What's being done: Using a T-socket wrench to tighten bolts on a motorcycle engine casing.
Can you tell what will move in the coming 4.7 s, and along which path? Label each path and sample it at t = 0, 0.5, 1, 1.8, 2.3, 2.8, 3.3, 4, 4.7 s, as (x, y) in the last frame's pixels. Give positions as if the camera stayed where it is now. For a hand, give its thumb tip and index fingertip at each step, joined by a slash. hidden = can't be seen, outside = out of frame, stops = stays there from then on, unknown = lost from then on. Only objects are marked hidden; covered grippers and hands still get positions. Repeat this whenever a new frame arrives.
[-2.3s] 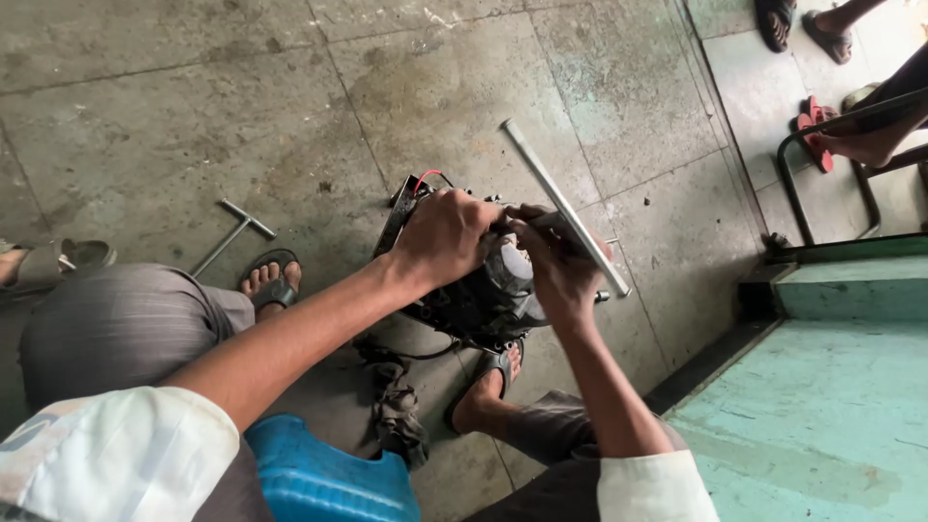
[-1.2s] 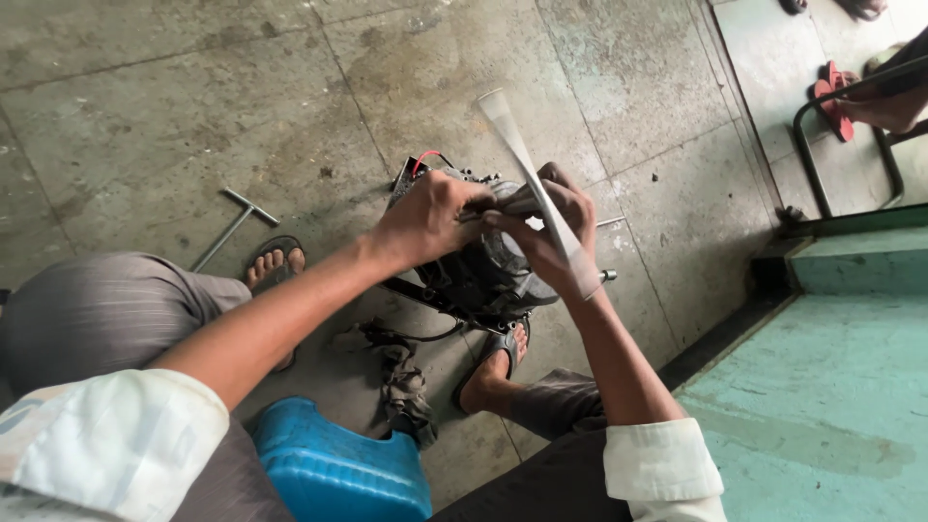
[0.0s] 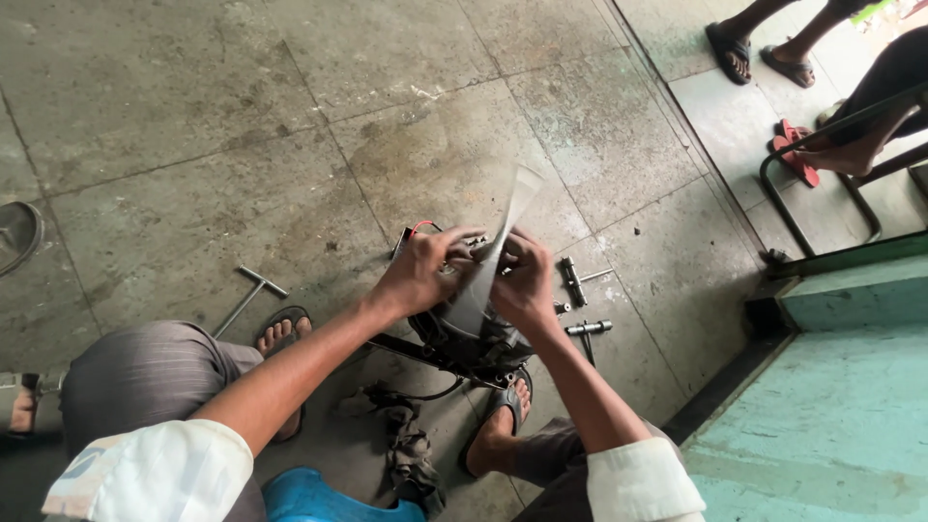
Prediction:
steel T-handle socket wrench: (496, 248) (500, 254) (490, 252) (474, 251) (483, 264) (514, 288) (494, 270) (511, 282) (532, 285)
left hand: (476, 267)/(484, 230) (467, 274)/(476, 215) (464, 273)/(484, 209) (462, 275)/(471, 223) (459, 278)/(475, 229) (461, 292)/(464, 287) (474, 289)/(476, 264) (482, 297)/(492, 286) (481, 290)/(489, 287)
right hand: (466, 269)/(478, 254) (467, 271)/(473, 259) (471, 278)/(477, 268) (456, 267)/(482, 262) (457, 272)/(464, 261) (472, 289)/(467, 269) (505, 290)/(511, 265) (521, 270)/(537, 283) (524, 295)/(558, 308)

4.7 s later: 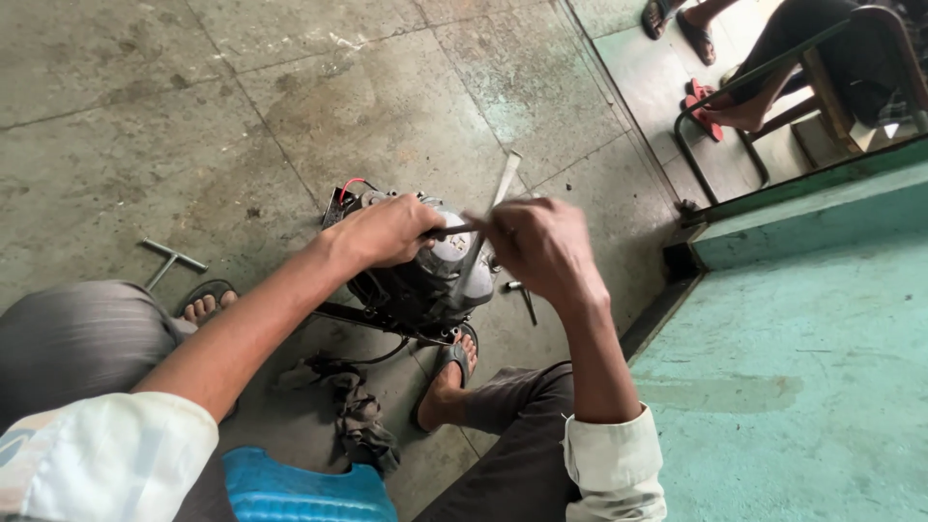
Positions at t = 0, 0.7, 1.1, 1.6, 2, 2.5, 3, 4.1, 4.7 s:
steel T-handle socket wrench: (480, 226) (469, 207) (480, 211) (473, 185) (468, 192) (472, 193) (455, 212) (460, 195) (475, 185)
left hand: (427, 237)/(435, 234) (444, 225)/(441, 218) (442, 232)/(447, 228) (421, 216)/(435, 211) (422, 211)/(427, 209) (422, 214)/(434, 212) (423, 228)/(433, 225) (413, 223)/(420, 222) (405, 226)/(413, 223)
right hand: (474, 235)/(508, 245) (476, 189)/(501, 208) (479, 167)/(503, 189) (462, 178)/(479, 188) (464, 167)/(488, 191) (459, 211)/(480, 200) (430, 215)/(423, 194) (441, 185)/(471, 202) (458, 175)/(476, 190)

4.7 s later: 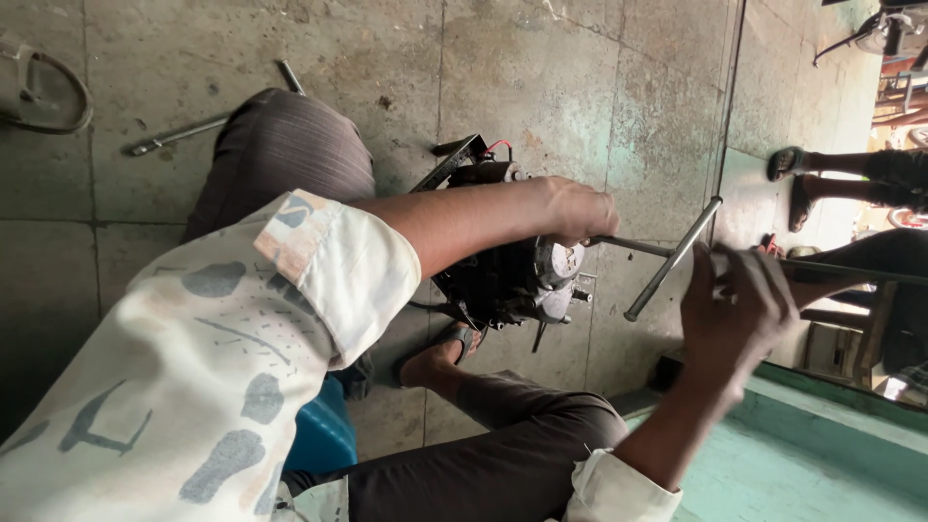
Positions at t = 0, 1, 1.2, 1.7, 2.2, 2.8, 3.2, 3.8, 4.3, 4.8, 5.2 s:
left hand: (573, 236)/(583, 240) (584, 219)/(579, 234) (585, 229)/(599, 240) (596, 242)/(587, 245) (588, 248)/(602, 252) (582, 239)/(592, 244) (577, 227)/(588, 231) (574, 237)/(588, 243) (569, 233)/(580, 238) (570, 232)/(579, 239) (589, 244)/(583, 246)
right hand: (696, 250)/(696, 271) (688, 244)/(688, 283) (666, 260)/(673, 227) (699, 238)/(694, 268) (674, 235)/(675, 275) (677, 235)/(680, 266) (647, 262)/(686, 225) (669, 255)/(691, 242) (686, 242)/(690, 265) (661, 236)/(684, 277) (676, 242)/(669, 247)

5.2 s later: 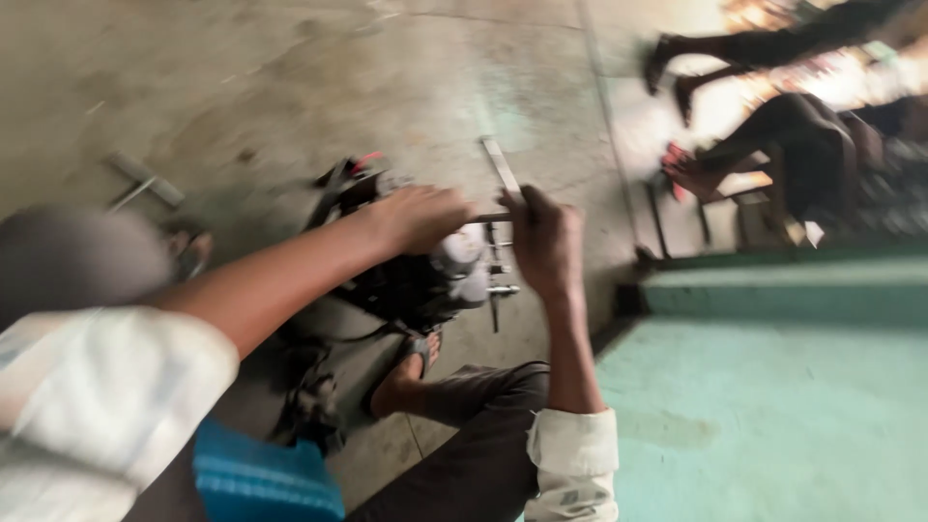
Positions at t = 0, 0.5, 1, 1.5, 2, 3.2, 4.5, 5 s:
steel T-handle socket wrench: (513, 216) (510, 211) (508, 214) (500, 211) (520, 249) (493, 226) (513, 182) (525, 193)
left hand: (453, 222)/(450, 226) (456, 225)/(451, 229) (493, 246)/(490, 192) (538, 180)/(514, 213) (548, 241)/(533, 244) (444, 229)/(449, 229) (444, 210)/(459, 204) (473, 223)/(471, 209)
right hand: (507, 192)/(507, 198) (495, 217)/(483, 212) (496, 225)/(496, 212) (469, 231)/(479, 224) (486, 237)/(490, 260) (493, 238)/(489, 218) (523, 203)/(553, 170) (500, 200)/(501, 193)

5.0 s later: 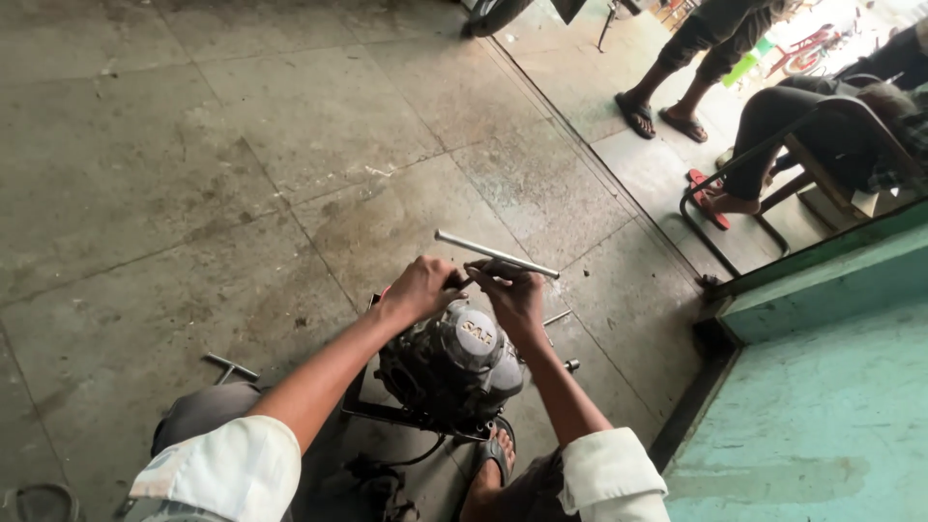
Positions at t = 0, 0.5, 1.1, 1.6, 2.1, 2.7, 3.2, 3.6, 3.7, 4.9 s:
steel T-handle socket wrench: (494, 258) (483, 255) (462, 274) (462, 277) (454, 273) (454, 277) (447, 260) (451, 267) (453, 271) (453, 261)
left hand: (465, 298)/(461, 288) (448, 295)/(456, 284) (434, 304)/(444, 242) (435, 310)/(449, 267) (438, 305)/(445, 277) (443, 318)/(432, 261) (428, 301)/(428, 249) (427, 295)/(442, 256) (422, 299)/(432, 243) (447, 282)/(441, 245)
right hand: (472, 271)/(472, 265) (463, 277)/(461, 270) (449, 293)/(449, 281) (431, 290)/(446, 278) (430, 301)/(442, 297) (435, 300)/(450, 297) (436, 294)/(435, 283) (435, 293)/(445, 283) (437, 295)/(446, 276) (443, 282)/(452, 276)

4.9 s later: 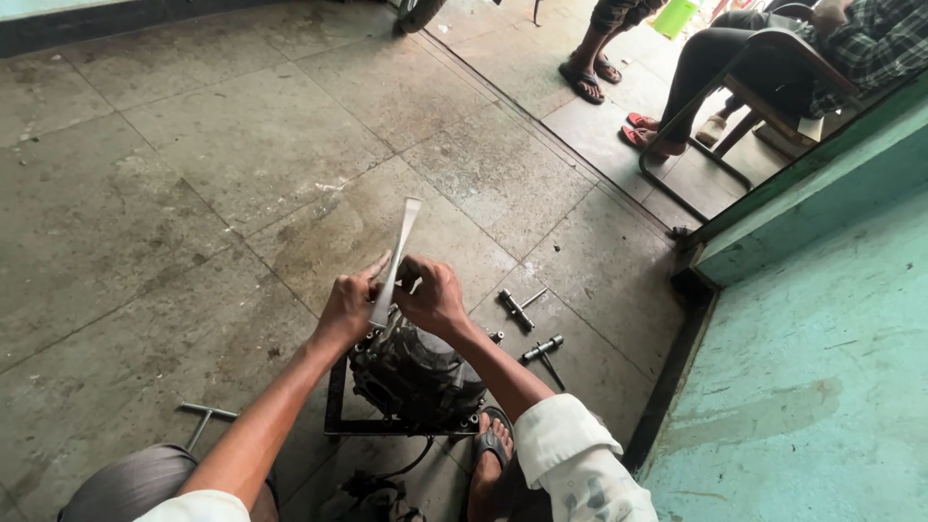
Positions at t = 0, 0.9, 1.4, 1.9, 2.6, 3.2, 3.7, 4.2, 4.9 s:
steel T-handle socket wrench: (394, 265) (391, 275) (397, 257) (404, 271) (412, 274) (411, 272) (402, 272) (400, 278) (437, 258)
left hand: (393, 287)/(380, 252) (380, 299)/(381, 243) (379, 286)/(382, 266) (384, 303)/(381, 244) (375, 301)/(377, 250) (375, 301)/(368, 264) (398, 303)/(380, 280) (385, 315)/(393, 281) (388, 295)/(389, 287)
right hand: (387, 288)/(395, 280) (385, 293)/(383, 277) (379, 291)/(399, 289) (391, 293)/(388, 282) (386, 299)/(380, 289) (380, 301)/(378, 293) (374, 300)/(381, 297) (380, 304)/(375, 301) (450, 239)/(446, 232)

